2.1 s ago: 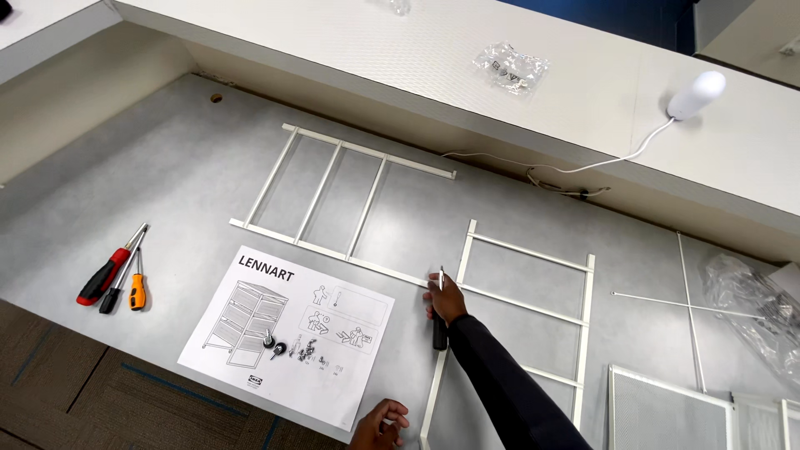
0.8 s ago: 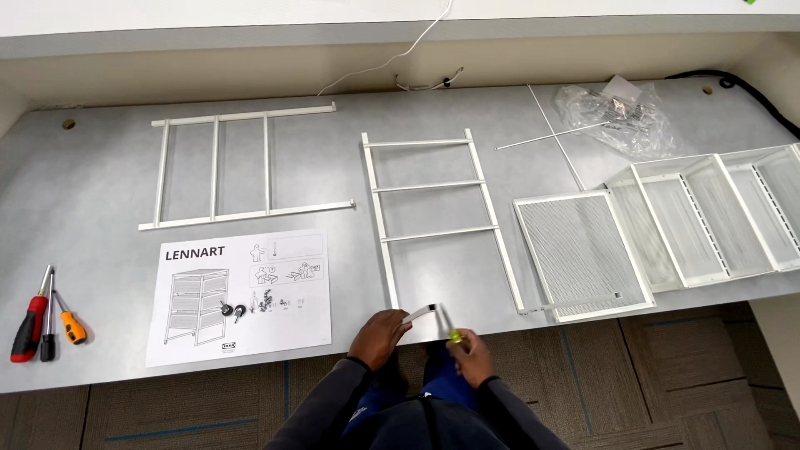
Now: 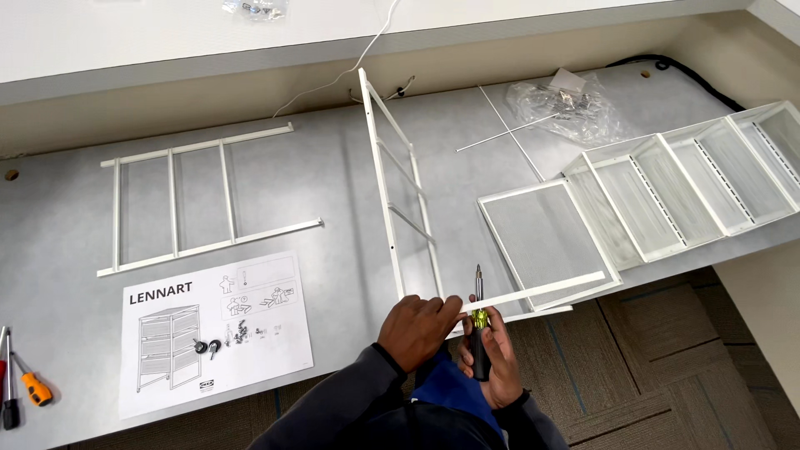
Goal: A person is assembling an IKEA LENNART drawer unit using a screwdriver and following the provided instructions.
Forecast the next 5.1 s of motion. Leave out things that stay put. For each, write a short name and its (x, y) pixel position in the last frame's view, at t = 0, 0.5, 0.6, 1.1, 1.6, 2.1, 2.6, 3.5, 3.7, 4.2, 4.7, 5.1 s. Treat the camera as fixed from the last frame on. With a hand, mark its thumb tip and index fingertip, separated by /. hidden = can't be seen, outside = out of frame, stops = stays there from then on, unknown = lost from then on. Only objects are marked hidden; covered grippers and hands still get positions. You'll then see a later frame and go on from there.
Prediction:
screwdriver with black and yellow-green handle: (480, 325) (462, 348) (462, 350) (448, 368) (449, 362) (444, 361) (449, 361) (458, 362) (457, 359) (463, 349) stops
white ladder-shaped side frame: (402, 206) (386, 196) (382, 192) (382, 185) (382, 188) (382, 189) (382, 188) (383, 187) (384, 186) (379, 187) stops
short white metal crossbar: (525, 292) (515, 264) (515, 260) (506, 268) (508, 270) (508, 270) (509, 271) (509, 271) (509, 270) (508, 267) stops
left hand: (463, 313)/(445, 317) (477, 282)/(459, 287) (480, 278)/(463, 279) (410, 263)/(429, 261) (418, 264)/(432, 278) (419, 267)/(432, 282) (419, 267)/(433, 281) (422, 268)/(432, 282) (423, 269)/(432, 281) stops
right hand: (482, 329)/(475, 299) (456, 343)/(445, 347) (457, 343)/(446, 350) (450, 367)/(434, 380) (450, 359)/(432, 372) (452, 358)/(426, 372) (458, 358)/(433, 370) (468, 360)/(445, 376) (466, 358)/(444, 373) (457, 359)/(459, 362) (462, 355)/(458, 359) (459, 366)/(460, 352)

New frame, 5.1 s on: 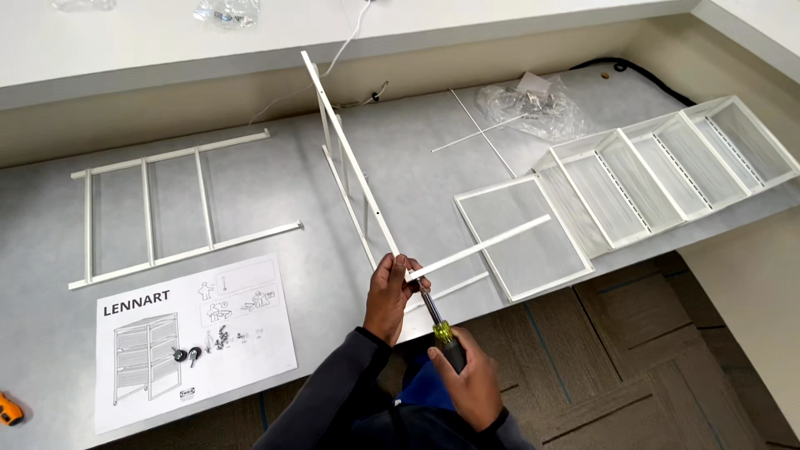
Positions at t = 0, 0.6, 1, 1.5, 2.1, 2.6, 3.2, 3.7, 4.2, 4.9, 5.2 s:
left hand: (402, 259)/(409, 271) (410, 261)/(419, 270) (409, 262)/(417, 273) (409, 263)/(417, 273) (405, 263)/(415, 274) (406, 261)/(416, 272) (407, 262)/(416, 272) (407, 263)/(416, 273) (411, 260)/(416, 271) (425, 276)/(417, 269) (422, 274)/(414, 268)
right hand: (436, 352)/(437, 339) (450, 352)/(425, 353) (463, 353)/(437, 353) (467, 351)/(433, 352) (453, 353)/(454, 363) (445, 366)/(449, 362) (462, 347)/(448, 366) (464, 345)/(431, 364) (456, 352)/(443, 359) (455, 349)/(439, 354) (454, 347)/(429, 349)

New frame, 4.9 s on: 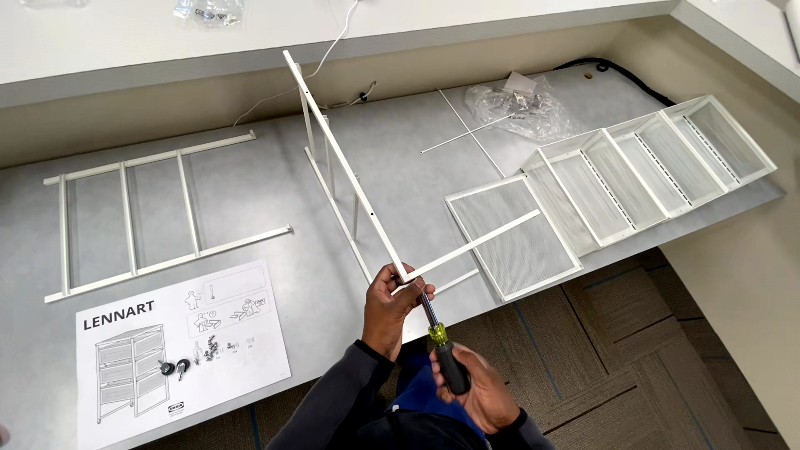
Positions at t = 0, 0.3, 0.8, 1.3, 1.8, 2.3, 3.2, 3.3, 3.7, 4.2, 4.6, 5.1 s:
small metal screw: hidden hidden hidden hidden hidden hidden hidden hidden hidden hidden (397, 280) (275, 336)
left hand: (421, 279)/(411, 272) (417, 277)/(409, 271) (413, 275)/(410, 270) (407, 270)/(409, 273) (407, 270)/(410, 271) (408, 271)/(409, 273) (410, 273)/(402, 266) (409, 273)/(402, 266) (409, 271)/(400, 266) (408, 272)/(398, 267) (405, 274)/(397, 264) (280, 326)/(287, 323)
right hand: (451, 351)/(435, 356) (451, 349)/(425, 351) (451, 349)/(426, 352) (455, 349)/(429, 352) (453, 345)/(426, 351) (458, 348)/(428, 357) (443, 346)/(427, 347) (437, 350)/(438, 339) (441, 340)/(429, 341) (442, 340)/(430, 343) (444, 337)/(422, 347) (452, 348)/(437, 357)

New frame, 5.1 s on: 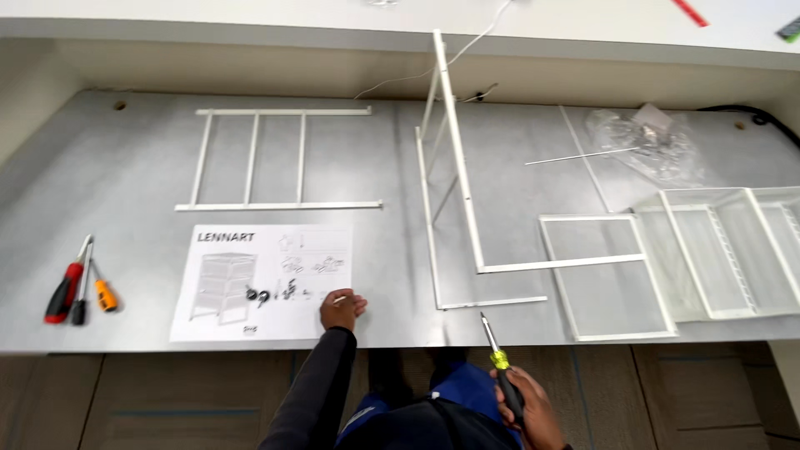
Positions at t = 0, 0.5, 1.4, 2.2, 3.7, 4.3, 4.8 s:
screwdriver with black and yellow-green handle: (501, 364) (545, 379) (584, 252) (547, 309) (498, 289) (503, 311) (519, 253)
short white metal crossbar: (562, 262) (562, 262) (535, 266) (518, 319) (378, 270) (388, 267) (395, 270)
left hand: (347, 292)/(354, 292) (329, 286)/(314, 276) (463, 228)/(463, 247) (463, 218)/(459, 224) (384, 312)/(380, 329) (390, 309)/(380, 324) (437, 289)/(422, 292)
right hand: (509, 370)/(490, 373) (528, 388)/(531, 395) (577, 267)/(588, 261) (539, 324)/(544, 322) (492, 298)/(494, 303) (498, 320)/(498, 321) (504, 260)/(502, 265)

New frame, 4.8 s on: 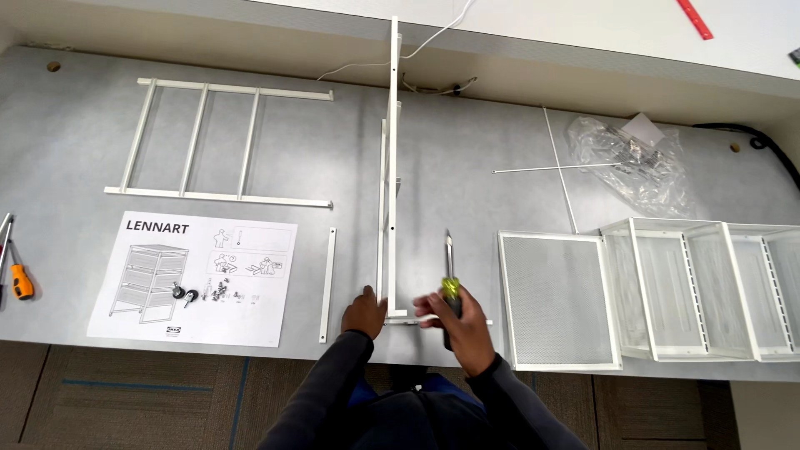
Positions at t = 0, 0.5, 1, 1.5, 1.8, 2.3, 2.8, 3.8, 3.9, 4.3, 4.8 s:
screwdriver with black and yellow-green handle: (450, 289) (384, 259) (454, 261) (621, 316) (541, 325) (477, 323) (508, 362) (523, 393) (524, 396) (530, 385) (534, 382)
white ladder-shaped side frame: (390, 188) (377, 184) (394, 198) (455, 213) (461, 223) (460, 223) (476, 207) (499, 202) (499, 201) (508, 204) (511, 200)
left hand: (385, 299)/(370, 299) (385, 304)/(372, 288) (360, 293)/(359, 295) (352, 302)/(355, 295) (444, 307)/(433, 295) (488, 307)/(473, 298) (495, 284)/(477, 280) (528, 276)/(505, 271) (529, 276)/(505, 272) (545, 297)/(515, 285) (546, 294)/(517, 285)
right hand: (431, 297)/(432, 299) (361, 285)/(376, 279) (416, 298)/(437, 286) (581, 330)/(596, 327) (524, 331)/(527, 332) (464, 328)/(462, 321) (515, 357)/(493, 371) (530, 395)/(507, 401) (533, 394)/(509, 403) (527, 394)/(518, 394) (532, 390)/(519, 401)

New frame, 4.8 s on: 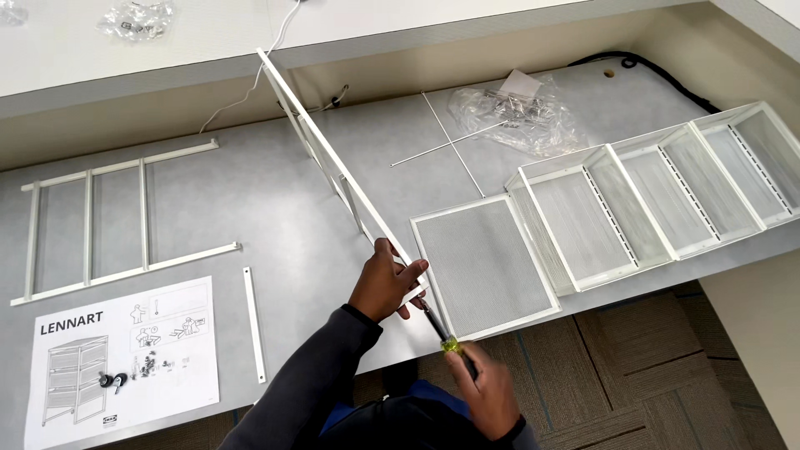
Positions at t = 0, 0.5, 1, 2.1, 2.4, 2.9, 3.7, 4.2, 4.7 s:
screwdriver with black and yellow-green handle: (451, 347) (461, 331) (448, 359) (445, 354) stops
right hand: (449, 355)/(444, 370) (471, 334)/(439, 346) (456, 359)/(427, 362) (444, 369)/(440, 369) (468, 353)/(439, 367) (471, 366)/(443, 374) (465, 368)/(449, 362) (473, 361)/(443, 375) (456, 369)/(446, 374)

